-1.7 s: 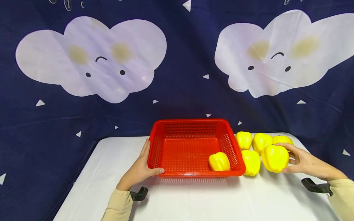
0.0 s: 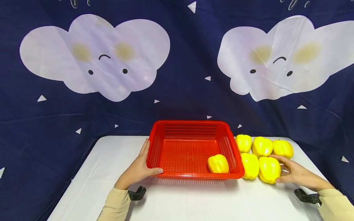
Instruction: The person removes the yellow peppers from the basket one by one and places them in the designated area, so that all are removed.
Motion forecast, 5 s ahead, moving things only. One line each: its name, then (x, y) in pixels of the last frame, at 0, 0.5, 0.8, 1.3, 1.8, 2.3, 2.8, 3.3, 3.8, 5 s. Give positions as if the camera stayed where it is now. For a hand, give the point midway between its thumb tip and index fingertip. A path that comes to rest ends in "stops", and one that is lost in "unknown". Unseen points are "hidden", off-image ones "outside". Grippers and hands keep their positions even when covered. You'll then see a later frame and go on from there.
right hand: (273, 167) (275, 163) (274, 156) (261, 149) (246, 145) (231, 147) (221, 152) (217, 158) (220, 162) (219, 164)

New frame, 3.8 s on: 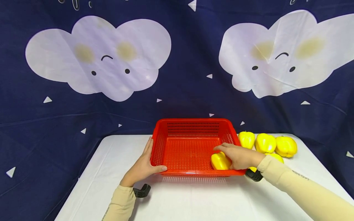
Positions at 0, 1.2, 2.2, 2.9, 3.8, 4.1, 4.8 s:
yellow bell pepper: (221, 161) (221, 161) (221, 155) (233, 152) (255, 150) (263, 152) (280, 157)
right hand: (223, 159) (222, 161) (225, 154) (237, 152) (261, 151) (270, 154) (287, 158)

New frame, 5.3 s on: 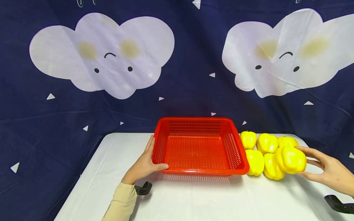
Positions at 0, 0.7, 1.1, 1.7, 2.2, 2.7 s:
yellow bell pepper: (291, 160) (300, 164) (301, 166) (297, 168) stops
right hand: (298, 161) (307, 165) (307, 167) (302, 169) (301, 168) (299, 168)

